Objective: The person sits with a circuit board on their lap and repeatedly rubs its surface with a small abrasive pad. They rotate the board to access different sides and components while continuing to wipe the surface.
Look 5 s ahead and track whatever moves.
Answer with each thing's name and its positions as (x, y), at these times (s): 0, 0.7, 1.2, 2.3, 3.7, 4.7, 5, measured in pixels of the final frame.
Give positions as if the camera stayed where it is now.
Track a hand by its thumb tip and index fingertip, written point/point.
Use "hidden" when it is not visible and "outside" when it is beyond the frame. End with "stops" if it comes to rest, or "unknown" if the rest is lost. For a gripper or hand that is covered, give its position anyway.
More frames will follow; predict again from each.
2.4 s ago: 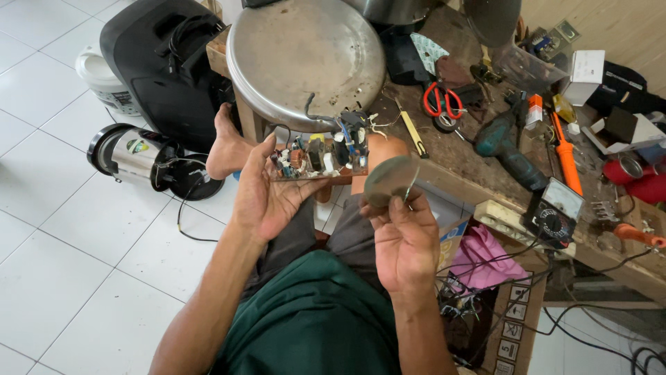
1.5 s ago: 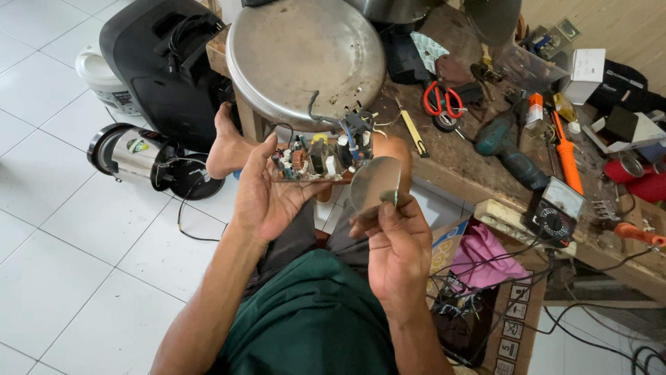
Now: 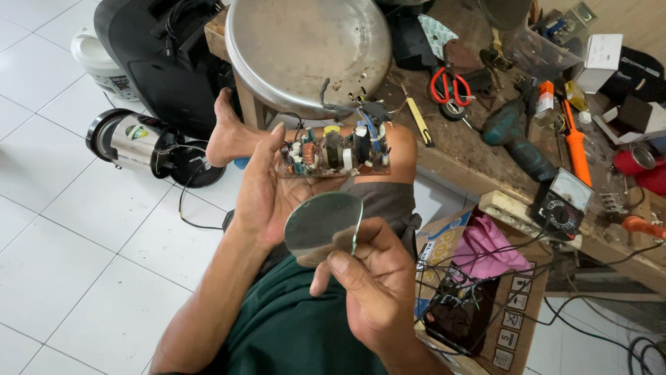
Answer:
circuit board with components and wires: (333, 151) (332, 147) (328, 144) (321, 137) (329, 140) (339, 145) (341, 150)
round gray glass disc with chipped edge: (323, 226) (309, 224) (314, 236) hidden (340, 204) (334, 202) (329, 213)
left hand: (286, 131)/(339, 138) (288, 136)/(332, 139) (298, 154)/(314, 133) (305, 158)/(300, 132) (291, 143)/(305, 130) (300, 139)/(324, 139) (301, 143)/(324, 144)
right hand: (339, 262)/(339, 248) (328, 251)/(325, 238) (331, 230)/(319, 194) (339, 215)/(316, 169) (358, 223)/(359, 201) (348, 232)/(344, 221) (346, 246)/(341, 236)

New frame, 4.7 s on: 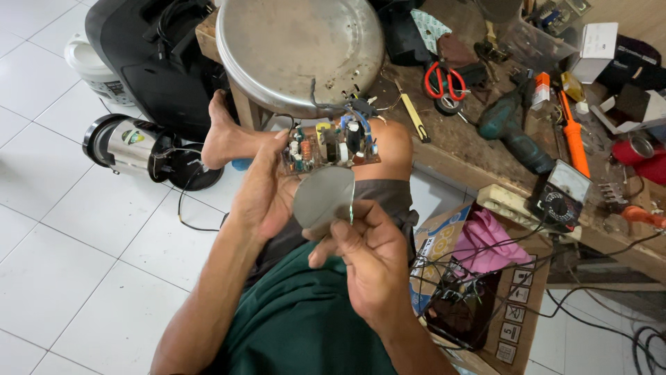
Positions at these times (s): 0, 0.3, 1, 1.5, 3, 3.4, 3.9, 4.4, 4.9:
round gray glass disc with chipped edge: (325, 201) (319, 212) (320, 216) (321, 216) (326, 214) (327, 213) stops
left hand: (289, 139)/(314, 138) (290, 143)/(314, 143) (285, 138)/(311, 139) (288, 140)/(319, 140) (288, 142)/(306, 142) (284, 139)/(309, 142) (286, 142)/(311, 140) (291, 152)/(307, 142) (289, 143)/(315, 141)
right hand: (340, 231)/(336, 219) (336, 245)/(332, 235) (337, 249)/(333, 238) (336, 250)/(336, 240) (339, 246)/(339, 234) (341, 245)/(340, 234) stops

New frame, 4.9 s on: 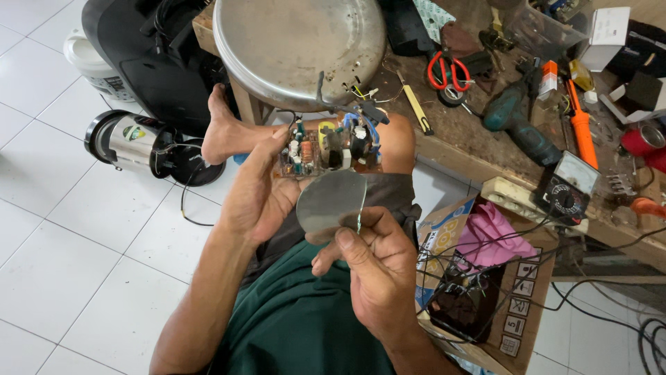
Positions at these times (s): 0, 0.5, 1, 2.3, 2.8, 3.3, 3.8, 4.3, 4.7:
circuit board with components and wires: (330, 146) (326, 145) (325, 145) (311, 137) (307, 131) (310, 133) (332, 141) stops
round gray glass disc with chipped edge: (331, 207) (330, 208) (330, 208) (395, 177) (392, 179) (365, 210) (331, 222) (324, 222) (327, 226)
left hand: (287, 136)/(313, 134) (286, 135)/(309, 133) (285, 132)/(313, 131) (273, 136)/(290, 130) (275, 169)/(273, 115) (280, 177)/(269, 116) (302, 191)/(294, 130) (306, 189)/(298, 133) (310, 189)/(304, 137)
right hand: (344, 239)/(342, 226) (344, 241)/(344, 227) (343, 241)/(342, 230) (401, 207)/(400, 201) (399, 207)/(399, 201) (381, 207)/(374, 196) (321, 178)/(327, 194) (325, 179)/(323, 193) (333, 183)/(330, 190)

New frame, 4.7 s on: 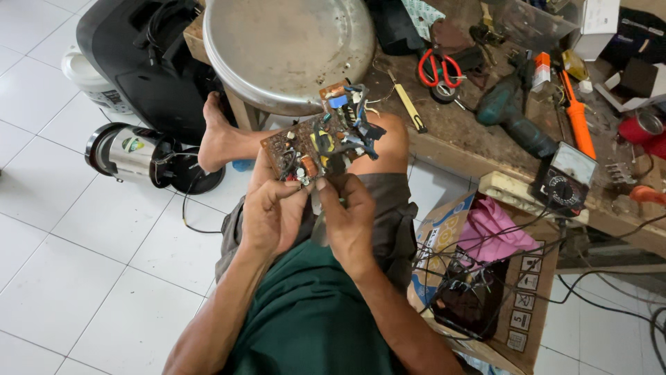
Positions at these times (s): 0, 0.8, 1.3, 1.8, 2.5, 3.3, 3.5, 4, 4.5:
circuit board with components and wires: (318, 143) (327, 146) (314, 139) (307, 139) (316, 143) (303, 134) (307, 137) (310, 140) (303, 144)
round gray glass disc with chipped edge: (319, 229) (336, 229) (329, 233) (342, 233) (336, 243) (330, 254) (320, 225) (313, 216) hidden
left hand: (300, 193)/(292, 142) (305, 200)/(291, 142) (290, 188)/(273, 120) (284, 188)/(262, 127) (300, 195)/(274, 137) (283, 179)/(264, 123) (294, 181)/(272, 132) (296, 186)/(282, 143) (295, 183)/(284, 148)
right hand: (324, 186)/(322, 194) (329, 185)/(326, 199) (324, 184)/(317, 215) (330, 192)/(331, 210) (322, 182)/(319, 200) (334, 233)/(331, 236) (315, 187)/(324, 183) (321, 178)/(319, 197) (314, 179)/(319, 192)

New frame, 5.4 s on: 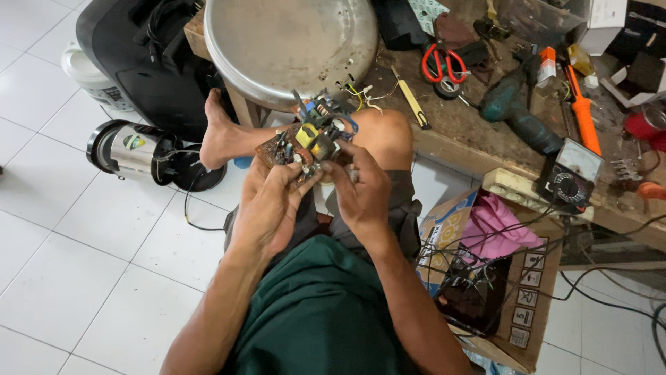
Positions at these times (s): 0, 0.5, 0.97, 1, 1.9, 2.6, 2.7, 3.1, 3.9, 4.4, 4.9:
circuit board with components and wires: (307, 142) (306, 145) (300, 145) (300, 145) (313, 148) (313, 149) (311, 147) (297, 135) (261, 109) (295, 118) (297, 119)
round gray glass disc with chipped edge: hidden hidden (354, 215) (353, 214) (346, 220) (346, 214) (347, 216) (353, 201) (411, 154) hidden hidden
left hand: (304, 170)/(294, 149) (296, 157)/(295, 150) (293, 158)/(284, 150) (293, 158)/(282, 150) (296, 163)/(307, 148) (300, 163)/(310, 152) (300, 162)/(307, 149) (291, 154)/(287, 140) (253, 132)/(193, 90) (300, 164)/(270, 142) (306, 172)/(272, 125)
right hand: (324, 168)/(336, 148) (327, 164)/(331, 166) (365, 201)/(359, 212) (362, 205)/(358, 213) (368, 249)/(368, 230) (364, 246)/(372, 226) (365, 247)/(370, 230) (366, 232)/(367, 218) (425, 185)/(426, 171) (326, 159)/(323, 164) (316, 158)/(316, 160)

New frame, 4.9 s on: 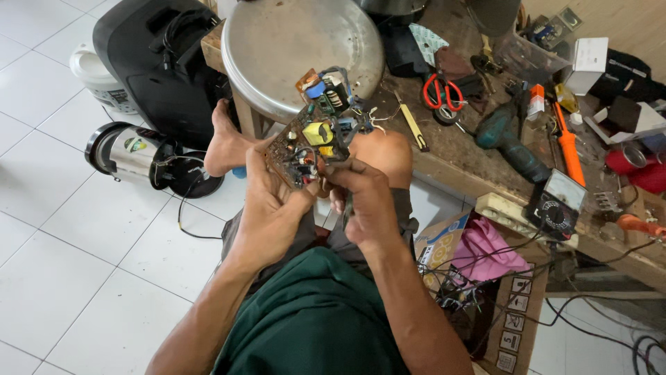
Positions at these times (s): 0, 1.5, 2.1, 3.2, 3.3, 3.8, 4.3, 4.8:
circuit board with components and wires: (313, 135) (306, 140) (304, 141) (303, 138) (306, 138) (323, 158) (318, 167) (309, 167)
round gray glass disc with chipped edge: hidden (341, 202) (337, 208) (427, 192) (425, 196) (391, 234) (365, 236) (352, 236)
left hand: (321, 185)/(292, 139) (303, 171)/(280, 152) (301, 168)/(279, 150) (265, 168)/(277, 137) (262, 169)/(277, 140) (269, 178)/(292, 155) (282, 181)/(295, 157) (294, 180)/(294, 142)
right hand: (327, 173)/(326, 175) (362, 224)/(360, 219) (363, 234)/(363, 226) (445, 213)/(439, 210) (443, 211)/(437, 206) (394, 195)/(376, 208) (367, 193)/(351, 200) (351, 206)/(338, 208)

